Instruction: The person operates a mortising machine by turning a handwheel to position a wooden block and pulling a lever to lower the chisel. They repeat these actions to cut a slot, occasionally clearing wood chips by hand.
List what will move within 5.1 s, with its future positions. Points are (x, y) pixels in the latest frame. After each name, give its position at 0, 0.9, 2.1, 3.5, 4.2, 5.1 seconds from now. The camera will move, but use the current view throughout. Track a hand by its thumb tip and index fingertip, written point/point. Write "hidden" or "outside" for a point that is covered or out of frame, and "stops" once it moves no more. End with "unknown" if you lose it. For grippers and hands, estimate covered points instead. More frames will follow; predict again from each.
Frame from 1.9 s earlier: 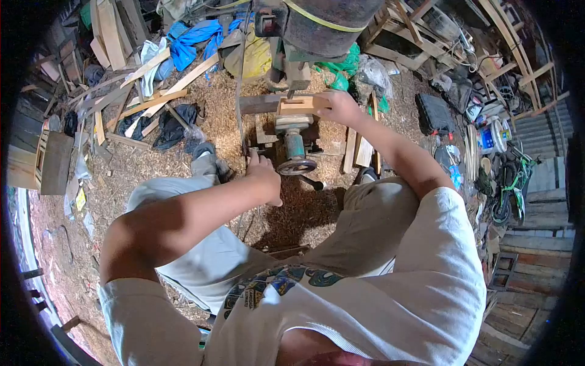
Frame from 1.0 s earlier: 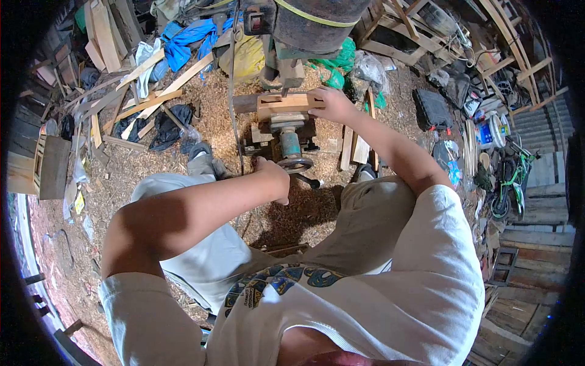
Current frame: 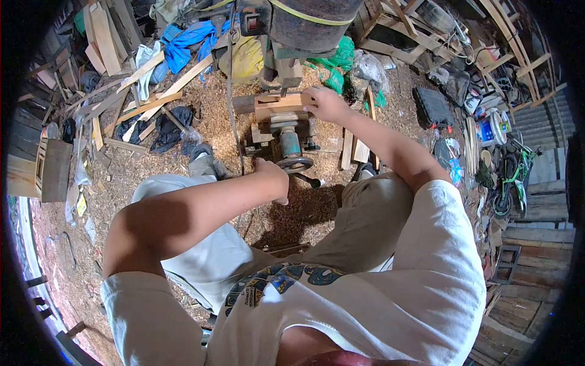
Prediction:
slotted wooden block: (284, 103) (284, 104) (293, 107) (299, 116) stops
left hand: (283, 205)/(270, 184) (283, 206)/(269, 185) (271, 231)/(264, 210) (246, 203)/(244, 169) (252, 193)/(250, 159) (262, 199)/(257, 163)
right hand: (305, 109)/(306, 96) (305, 108)/(305, 94) (320, 123)/(335, 96) (274, 171)/(312, 152) (274, 169)/(309, 151) (273, 176)/(300, 150)

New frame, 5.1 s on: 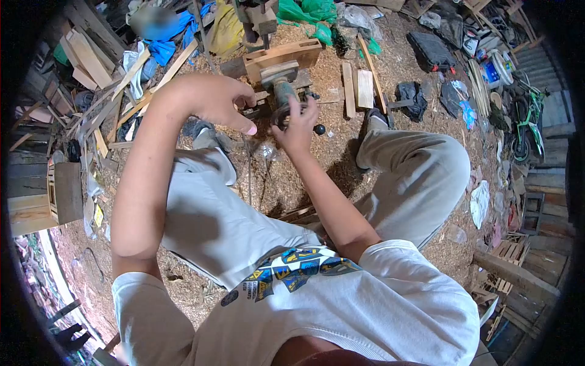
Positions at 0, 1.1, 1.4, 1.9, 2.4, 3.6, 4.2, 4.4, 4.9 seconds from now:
left hand: (252, 134)/(245, 104) (253, 139)/(248, 108) (254, 139)/(248, 107) (255, 141)/(249, 110) (255, 141)/(249, 107) (256, 143)/(251, 109) (257, 145)/(254, 110) (258, 145)/(255, 110) (264, 148)/(260, 114)
right hand: (272, 128)/(293, 93) (269, 120)/(306, 95) (272, 114)/(308, 94) (271, 123)/(303, 96) (271, 119)/(304, 94) (270, 119)/(307, 98) (275, 109)/(308, 103) stops

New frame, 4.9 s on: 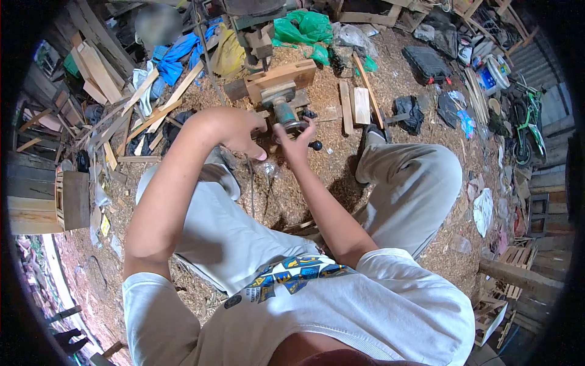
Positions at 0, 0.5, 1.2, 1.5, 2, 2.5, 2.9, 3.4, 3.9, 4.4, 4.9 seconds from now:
right hand: (275, 126)/(308, 119) (272, 128)/(307, 118) (275, 124)/(306, 122) (274, 125)/(307, 118) (309, 104)/(312, 107) (312, 109)/(310, 119) (302, 116)/(315, 112) (318, 109)/(306, 117) (304, 112)/(313, 117) (313, 110)/(306, 118) (302, 115)/(311, 117)

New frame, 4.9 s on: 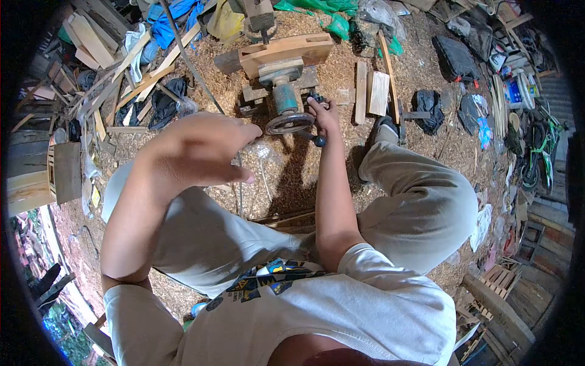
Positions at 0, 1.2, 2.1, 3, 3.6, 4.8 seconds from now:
left hand: (243, 179)/(248, 135) (246, 178)/(253, 133) (267, 142)/(282, 93) unknown
right hand: (308, 97)/(318, 99) (327, 91)/(314, 101) (323, 91)/(318, 100) unknown

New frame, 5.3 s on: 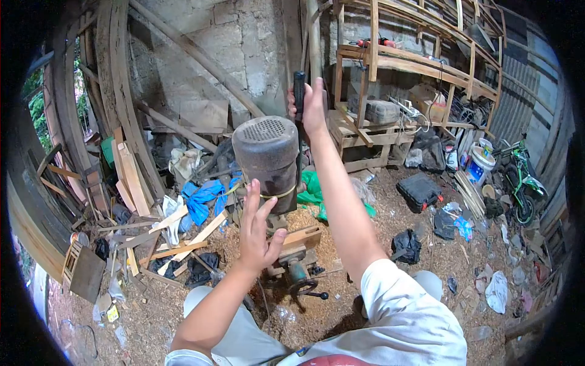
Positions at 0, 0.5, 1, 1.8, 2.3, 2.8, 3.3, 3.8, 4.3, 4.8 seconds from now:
long lever with black grip: (299, 90) (308, 98) (309, 96) hidden hidden hidden hidden hidden hidden hidden
right hand: (322, 77)/(287, 90) (318, 113)/(292, 123) (318, 118)/(293, 123) (318, 147)/(305, 129) (310, 166)/(297, 157) (320, 185)/(314, 176) (321, 264)/(315, 269) (321, 263)/(308, 274) (321, 263)/(313, 273) (311, 269)/(321, 270)

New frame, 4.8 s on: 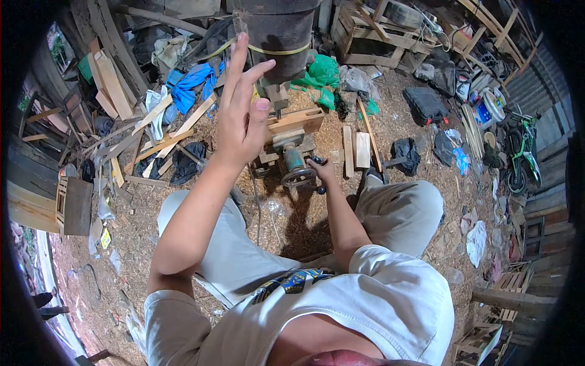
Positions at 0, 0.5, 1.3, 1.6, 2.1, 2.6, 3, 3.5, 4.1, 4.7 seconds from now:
left hand: (266, 96)/(272, 61) (274, 105)/(280, 72) (309, 163)/(305, 153) (305, 175)/(305, 162) (299, 191)/(300, 176) (295, 193)/(298, 177) (293, 182)/(292, 165) (288, 176)/(285, 159) (290, 169)/(276, 156) (292, 173)/(278, 163)
right hand: (307, 158)/(317, 161) (321, 155)/(306, 164) (323, 155)/(306, 165) (319, 155)/(306, 162) (308, 159)/(316, 159) (324, 157)/(307, 165) (326, 144)/(323, 154) outside outside outside

